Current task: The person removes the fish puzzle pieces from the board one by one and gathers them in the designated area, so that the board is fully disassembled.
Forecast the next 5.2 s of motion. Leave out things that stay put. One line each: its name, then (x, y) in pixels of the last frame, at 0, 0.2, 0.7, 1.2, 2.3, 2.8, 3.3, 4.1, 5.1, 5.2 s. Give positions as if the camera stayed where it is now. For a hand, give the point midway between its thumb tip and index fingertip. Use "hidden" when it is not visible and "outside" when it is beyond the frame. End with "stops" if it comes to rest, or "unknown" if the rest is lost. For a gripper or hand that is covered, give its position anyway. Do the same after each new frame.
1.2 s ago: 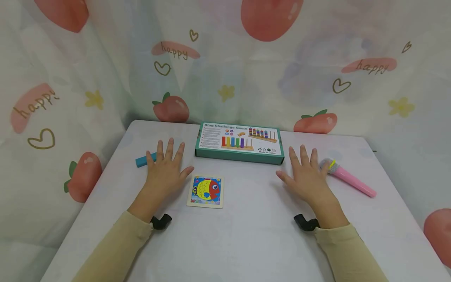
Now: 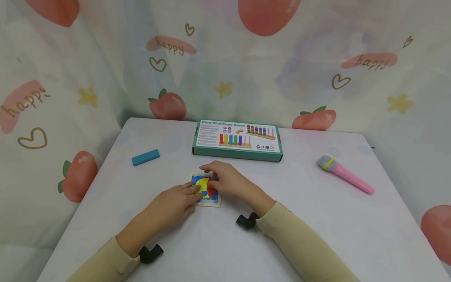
right hand: (212, 176) (207, 176) (205, 178) (205, 179) (205, 181) (204, 181) (207, 178) (203, 180) (204, 175) (204, 175)

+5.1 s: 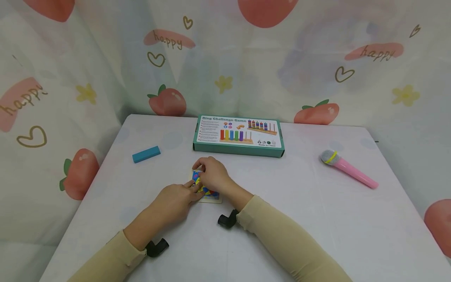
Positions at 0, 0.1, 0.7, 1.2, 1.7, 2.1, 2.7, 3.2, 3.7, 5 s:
blue corner puzzle piece with yellow patch: (197, 175) (196, 176) (198, 172) (226, 171) (240, 172) stops
right hand: (205, 172) (205, 172) (206, 168) (233, 166) (247, 167) (247, 166) (247, 166) (248, 166) (250, 158) (211, 179)

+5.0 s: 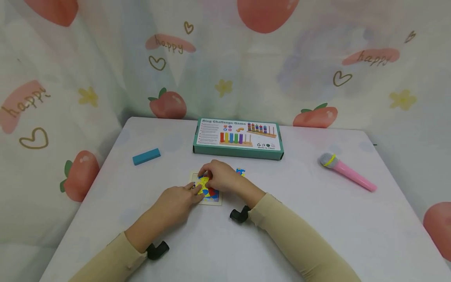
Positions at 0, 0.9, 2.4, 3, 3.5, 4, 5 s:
yellow, blue and red edge puzzle piece: (205, 179) (205, 179) (251, 175) (263, 175) stops
left hand: (206, 201) (206, 202) (206, 201) (206, 201) (206, 201) (206, 201) (226, 210)
right hand: (210, 181) (211, 175) (260, 170) (271, 172) (271, 172) (270, 171) (231, 177)

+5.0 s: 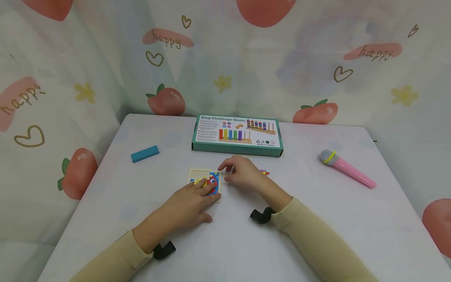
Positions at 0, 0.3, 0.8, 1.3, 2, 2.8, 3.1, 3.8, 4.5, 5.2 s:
blue and red corner puzzle piece: (214, 176) (214, 177) (214, 177) (215, 176) (217, 174) (274, 175) (284, 175) stops
right hand: (230, 174) (221, 177) (221, 180) (222, 176) (224, 171) (280, 170) (288, 172) (288, 172) (292, 165) (265, 165)

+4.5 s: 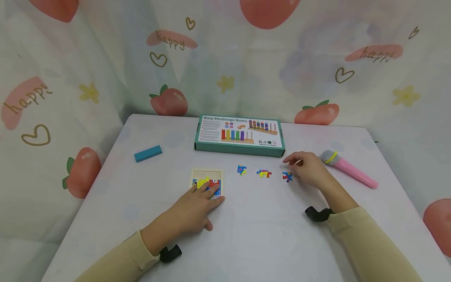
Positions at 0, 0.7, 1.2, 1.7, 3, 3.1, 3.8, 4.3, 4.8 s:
yellow puzzle piece with dark tail marking: (197, 183) (197, 183) (197, 183) (197, 183) (197, 184) (197, 184) (197, 183) (198, 183) (208, 183)
left hand: (228, 213) (227, 213) (213, 207) (212, 220) unknown
right hand: (294, 165) (267, 165) (219, 177) (209, 178) (207, 180) (207, 180) (206, 181) (207, 179) (215, 178)

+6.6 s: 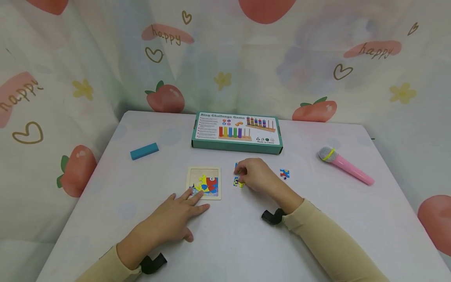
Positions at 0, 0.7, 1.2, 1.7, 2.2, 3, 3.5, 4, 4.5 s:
yellow puzzle piece with blue fin: (204, 183) (204, 183) (204, 183) (203, 183) (204, 183) (203, 182) (229, 180) (258, 184) (263, 186)
right hand: (244, 177) (228, 171) (212, 180) (209, 181) (210, 182) (211, 178) (236, 176) (264, 179) (270, 181)

